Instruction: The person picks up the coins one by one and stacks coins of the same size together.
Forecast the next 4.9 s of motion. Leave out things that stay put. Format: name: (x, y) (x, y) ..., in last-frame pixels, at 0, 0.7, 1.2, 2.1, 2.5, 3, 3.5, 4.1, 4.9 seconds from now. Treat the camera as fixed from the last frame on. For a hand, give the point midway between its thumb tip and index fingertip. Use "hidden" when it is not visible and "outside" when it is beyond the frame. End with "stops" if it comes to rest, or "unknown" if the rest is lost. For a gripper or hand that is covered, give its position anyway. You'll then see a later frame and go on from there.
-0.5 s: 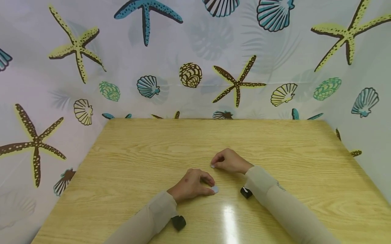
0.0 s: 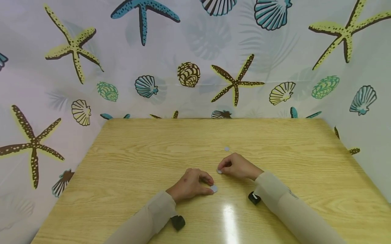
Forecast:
small silver coin: (219, 171) (228, 180) (232, 187) stops
left hand: (215, 185) (215, 186) (214, 185) (220, 185) (226, 186) (230, 185) stops
right hand: (219, 168) (228, 176) (231, 182) (233, 185) (235, 186) (235, 186) (235, 186) (235, 186) (233, 154)

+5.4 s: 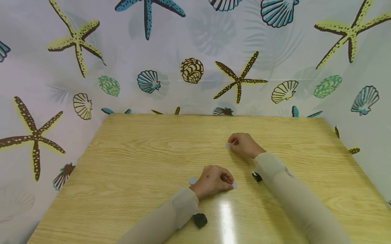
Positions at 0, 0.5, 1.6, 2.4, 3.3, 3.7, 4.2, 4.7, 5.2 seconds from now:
small silver coin: (227, 146) (227, 146) (237, 158) (239, 174) (236, 184) stops
right hand: (228, 144) (227, 145) (236, 155) (239, 170) (237, 179) (235, 180) stops

